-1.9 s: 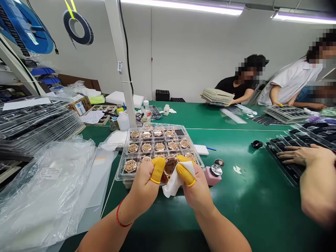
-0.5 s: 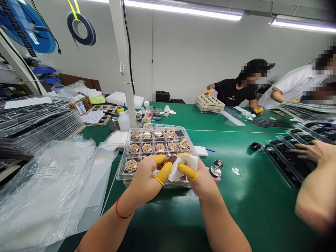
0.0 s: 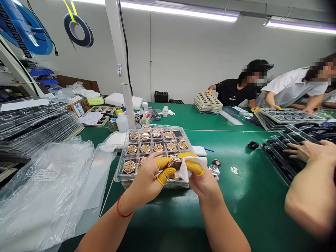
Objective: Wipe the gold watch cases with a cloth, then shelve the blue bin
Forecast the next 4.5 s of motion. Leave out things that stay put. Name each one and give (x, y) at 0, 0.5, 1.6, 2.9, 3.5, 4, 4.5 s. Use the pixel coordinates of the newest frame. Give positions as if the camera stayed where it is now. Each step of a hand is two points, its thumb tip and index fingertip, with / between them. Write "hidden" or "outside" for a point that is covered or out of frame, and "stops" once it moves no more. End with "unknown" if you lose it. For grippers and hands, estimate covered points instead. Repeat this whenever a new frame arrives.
gold watch case: (174, 163) (174, 162) (175, 172) (168, 170) (169, 170) (172, 168) (169, 169)
white wiping cloth: (188, 168) (191, 168) (205, 179) (184, 178) (184, 179) (189, 185) (181, 180)
left hand: (172, 169)/(177, 172) (178, 166)/(180, 168) (178, 176)/(182, 174) (162, 163)/(168, 165) (162, 165)/(167, 170) (165, 171)/(168, 178) (162, 169)/(163, 181)
right hand: (186, 161)/(179, 156) (184, 162)/(176, 156) (203, 174)/(199, 174) (178, 182)/(177, 164) (169, 171)/(165, 156) (230, 147)/(217, 142) (232, 152)/(215, 144)

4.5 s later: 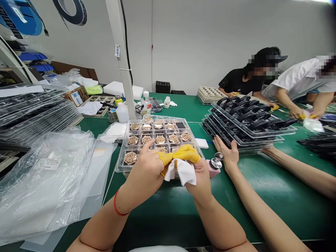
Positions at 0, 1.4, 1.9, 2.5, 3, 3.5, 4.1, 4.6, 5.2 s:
gold watch case: (171, 161) (180, 169) (175, 167) (178, 166) (178, 162) (175, 163) (176, 163) (176, 166) (175, 161)
white wiping cloth: (182, 172) (204, 177) (193, 177) (199, 179) (198, 172) (194, 169) (193, 171) (191, 178) (189, 175)
left hand: (165, 161)/(166, 173) (176, 170)/(184, 168) (167, 161)/(174, 158) (167, 161)/(176, 158) (171, 161)/(177, 158) (179, 168)/(169, 176) (167, 157)/(176, 154) (168, 157)/(174, 162) (172, 161)/(177, 158)
right hand: (236, 145)/(219, 137) (213, 122)/(201, 129) (217, 136)/(207, 139) (208, 143)/(208, 144) (190, 155)/(183, 152) (184, 162)/(175, 160) (184, 164)/(181, 158) (176, 173)/(175, 161) (178, 165)/(175, 156)

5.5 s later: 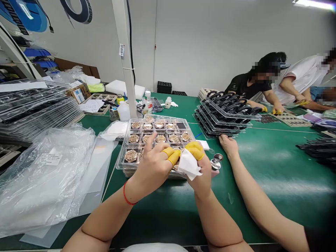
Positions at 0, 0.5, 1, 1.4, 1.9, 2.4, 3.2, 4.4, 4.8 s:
gold watch case: (177, 163) (184, 165) (182, 165) (174, 166) (178, 162) (178, 161) (175, 179) (178, 153) (176, 151)
white wiping cloth: (188, 165) (215, 174) (202, 176) (191, 172) (199, 175) (197, 171) (196, 188) (189, 167) (183, 172)
left hand: (171, 157)/(172, 164) (183, 170)/(186, 167) (179, 166)/(185, 160) (168, 157)/(174, 157) (177, 161)/(179, 159) (175, 159)/(179, 157) (173, 168)/(183, 172) (176, 153)/(176, 170) (173, 149)/(166, 168)
right hand: (178, 157)/(178, 158) (200, 163)/(198, 160) (190, 168)/(189, 160) (179, 164)/(178, 158) (186, 163)/(183, 154) (187, 164)/(182, 155) (177, 186)/(179, 176) (184, 158)/(178, 167) (168, 163)/(166, 154)

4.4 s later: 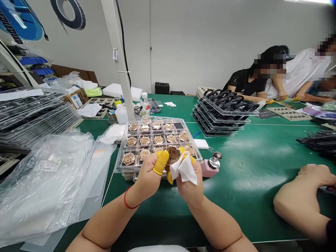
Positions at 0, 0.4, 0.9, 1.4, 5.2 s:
gold watch case: (173, 155) (172, 152) (168, 152) (167, 120) (168, 127)
white wiping cloth: (184, 168) (179, 173) (183, 175) (296, 177) (157, 198)
left hand: (170, 154)/(172, 171) (167, 151)/(162, 170) (168, 154)/(171, 172) (173, 122)/(170, 123) (172, 179)/(173, 180)
right hand: (179, 160)/(174, 168) (163, 165)/(162, 156) (171, 164)/(167, 158) (285, 159)/(301, 148) (150, 199)/(148, 187)

